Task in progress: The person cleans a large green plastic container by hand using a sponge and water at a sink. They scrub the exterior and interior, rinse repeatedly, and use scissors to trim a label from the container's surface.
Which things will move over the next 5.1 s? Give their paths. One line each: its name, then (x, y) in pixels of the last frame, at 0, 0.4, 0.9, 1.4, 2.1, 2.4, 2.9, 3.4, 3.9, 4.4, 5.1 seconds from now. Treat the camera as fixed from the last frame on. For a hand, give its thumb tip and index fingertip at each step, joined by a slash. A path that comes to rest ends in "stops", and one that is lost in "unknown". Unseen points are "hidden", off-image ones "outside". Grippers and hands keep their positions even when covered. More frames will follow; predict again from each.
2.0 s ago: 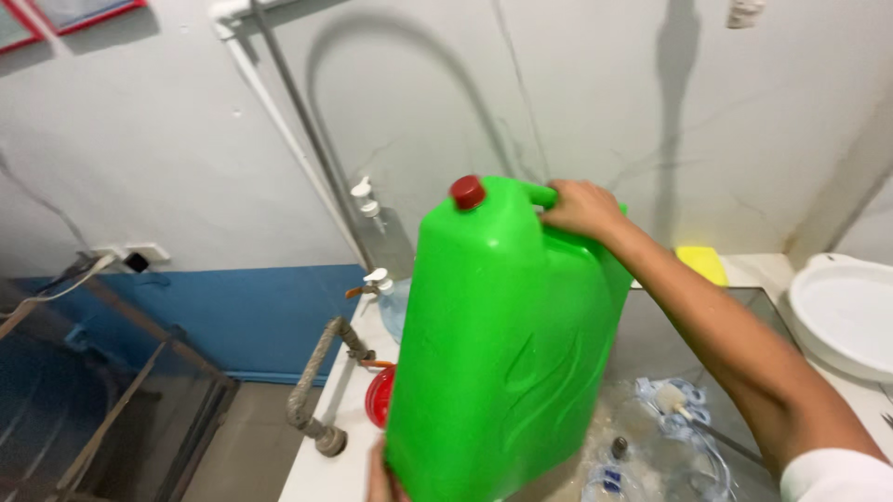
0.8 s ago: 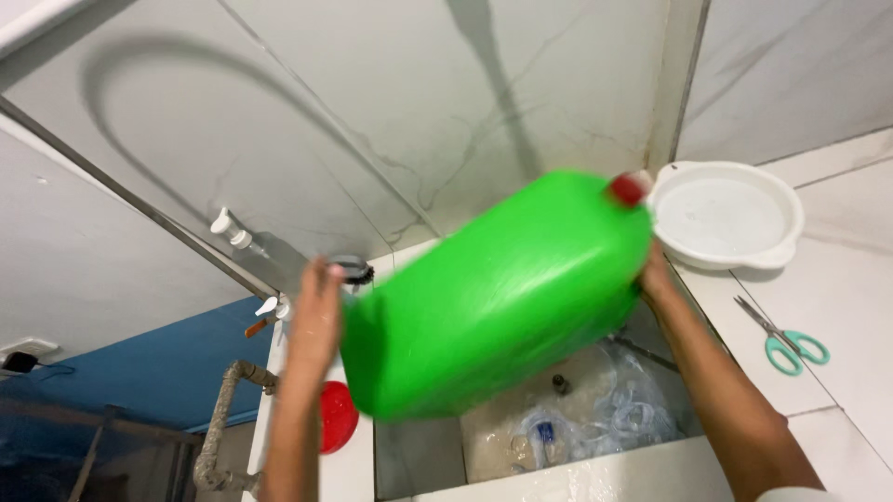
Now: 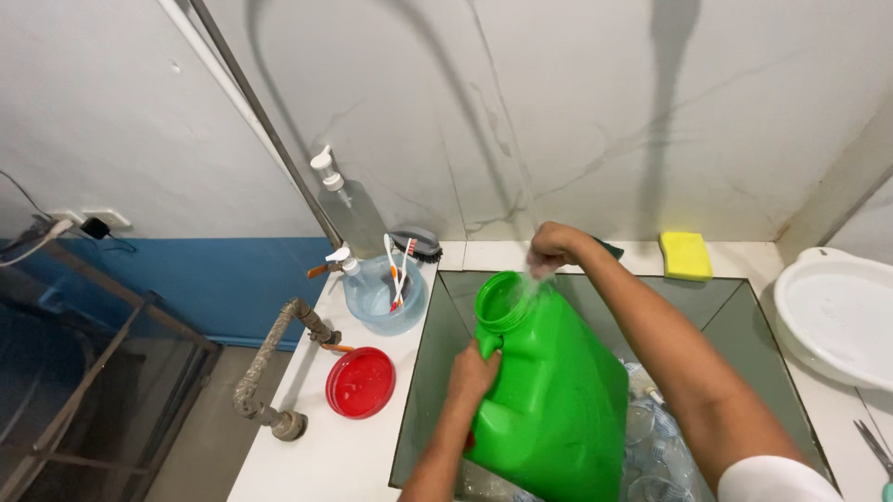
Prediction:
green plastic jerrycan: (548, 397) (571, 380) (556, 375) (477, 279) (578, 283) (623, 302) (673, 323) (689, 326) (707, 317) (694, 243) (614, 212)
left hand: (501, 353)/(484, 343) (542, 316)/(523, 287) (525, 335)/(530, 350) (409, 387)/(436, 377) (317, 303)/(330, 304) (335, 313)/(336, 312) (306, 313)/(302, 307) (310, 319)/(301, 310) (358, 342)/(331, 320) (363, 308)/(384, 296) (510, 383)/(482, 327)
right hand: (537, 251)/(530, 256) (531, 239)/(524, 246) (535, 342)/(515, 309) (447, 151)/(456, 111) (570, 227)/(584, 233) (611, 288)/(616, 294) (644, 369)/(637, 372) (622, 365)/(613, 368) (628, 360)/(618, 360) (640, 329)/(625, 327) (675, 337)/(658, 331)

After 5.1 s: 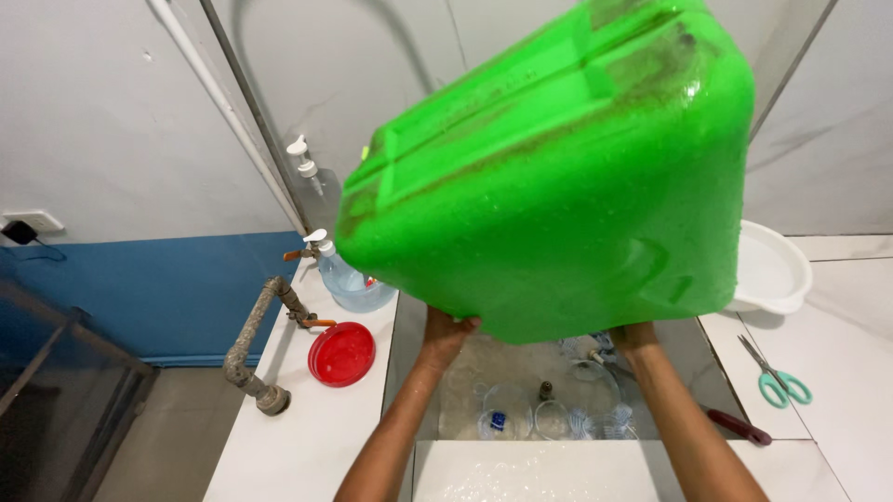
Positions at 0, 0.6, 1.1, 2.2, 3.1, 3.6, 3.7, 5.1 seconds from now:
green plastic jerrycan: (558, 181) (623, 168) outside outside stops
round red lid: (342, 354) (342, 354) (342, 354) (342, 354) (342, 354) (342, 354) (342, 354) (508, 255)
left hand: (487, 317)/(457, 279) (515, 305)/(481, 256) (745, 339)/(693, 267) outside outside (580, 370)/(584, 367) (507, 358)/(510, 356) (503, 226)/(506, 229)
right hand: (610, 278)/(598, 278) (657, 298)/(645, 291) outside unknown

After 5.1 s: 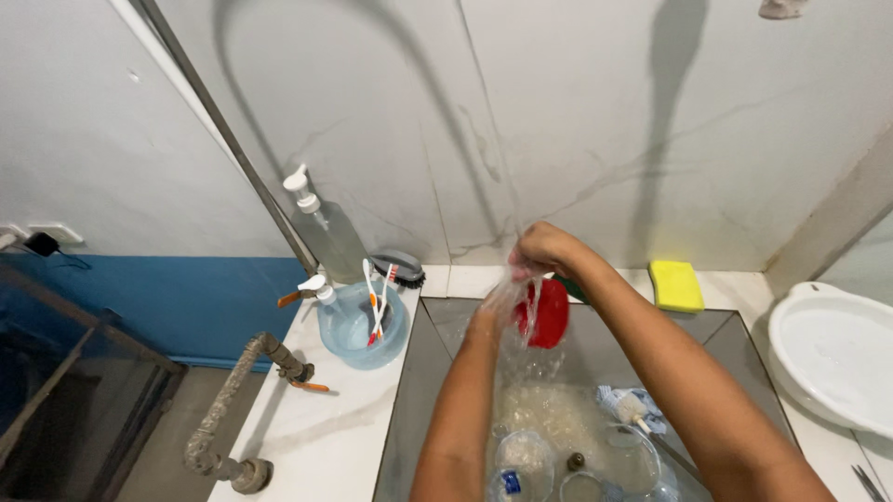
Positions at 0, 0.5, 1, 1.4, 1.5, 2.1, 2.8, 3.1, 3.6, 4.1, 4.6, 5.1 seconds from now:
round red lid: (541, 312) (523, 288) (552, 293) (554, 311) (546, 321) outside outside outside outside hidden hidden hidden
orange faucet lever: (289, 300) (289, 300) (287, 303) (305, 310) (303, 310) hidden hidden hidden hidden hidden hidden hidden
left hand: (537, 280)/(541, 283) (506, 325)/(517, 319) (309, 319)/(292, 298) (314, 337)/(308, 333) (314, 340)/(307, 340) (371, 349)/(362, 341) outside outside outside outside outside outside
right hand: (519, 257)/(514, 263) (540, 336)/(526, 317) (550, 338)/(538, 330) (544, 340)/(541, 322) (548, 332)/(555, 315) outside unknown

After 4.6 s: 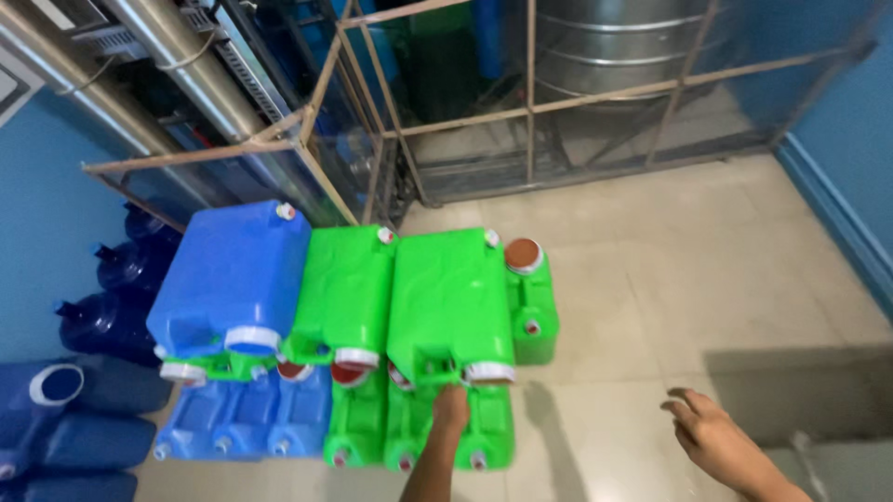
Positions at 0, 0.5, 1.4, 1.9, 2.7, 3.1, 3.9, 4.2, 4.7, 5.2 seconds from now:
green plastic jerrycan with sealed red cap: (449, 304) (470, 286) hidden hidden hidden hidden hidden hidden outside outside
left hand: (464, 397)/(464, 392) (470, 372)/(474, 358) outside outside unknown
right hand: (680, 426)/(666, 405) (714, 416)/(697, 397) unknown

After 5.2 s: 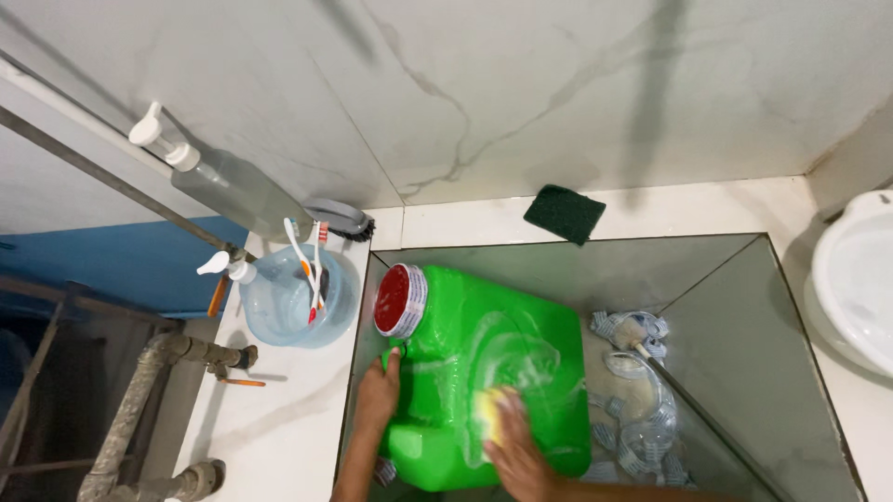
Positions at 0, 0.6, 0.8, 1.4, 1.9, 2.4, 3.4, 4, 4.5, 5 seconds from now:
green plastic jerrycan with sealed red cap: (483, 379) (490, 384) (488, 382) (528, 393) (534, 388) (512, 384) (540, 398) (516, 389) (513, 383) (534, 402)
yellow sponge: (491, 414) (478, 311) (594, 363) (592, 296) (567, 317) (567, 346) (606, 291) (546, 330) (556, 380) (538, 410)
left hand: (396, 352)/(389, 364) (395, 355)/(391, 370) (393, 352)/(391, 372) (453, 386)/(445, 386) (466, 329)/(441, 293) (452, 324)/(441, 303) (502, 371)/(491, 340) (435, 343)/(434, 332) (441, 323)/(436, 319) (490, 312)/(455, 279)
right hand: (502, 417)/(506, 390) (498, 343)/(501, 320) (572, 342)/(579, 335) (605, 311)/(601, 291) (584, 346)/(576, 332) (556, 357)/(568, 335) (583, 297)/(576, 278) (539, 352)/(552, 323) (544, 399)/(555, 373) (542, 397)/(529, 361)

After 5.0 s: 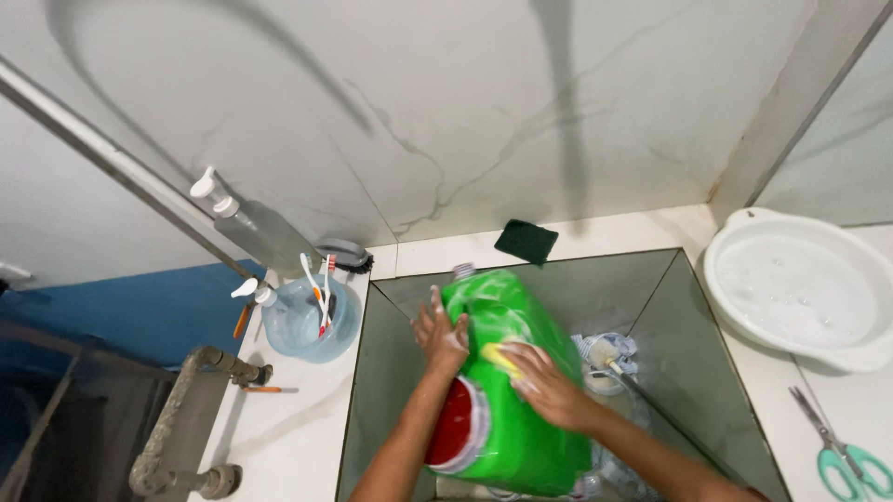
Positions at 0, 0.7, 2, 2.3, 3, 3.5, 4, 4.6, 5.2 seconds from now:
green plastic jerrycan with sealed red cap: (509, 388) (566, 398) (513, 355) (520, 362) (505, 385) (493, 370) (508, 363) (505, 359) (487, 391)
yellow sponge: (501, 358) (613, 339) hidden (713, 287) stops
orange faucet lever: (243, 322) (243, 322) (252, 304) (248, 299) (240, 305) stops
left hand: (470, 312)/(442, 289) (556, 336)/(531, 349) (275, 307)/(266, 312) (280, 306)/(265, 311) (493, 349)/(472, 335) (450, 339)/(435, 330) (491, 285)/(487, 279) (491, 321)/(480, 294) (424, 363)/(418, 359)
right hand: (514, 377)/(503, 349) (618, 326)/(599, 318) (533, 293)/(548, 253) (544, 303)/(559, 262) (476, 255)/(478, 249) (463, 243)/(458, 252) (451, 234)/(445, 247) (464, 239)/(461, 249) (468, 246)/(466, 255)

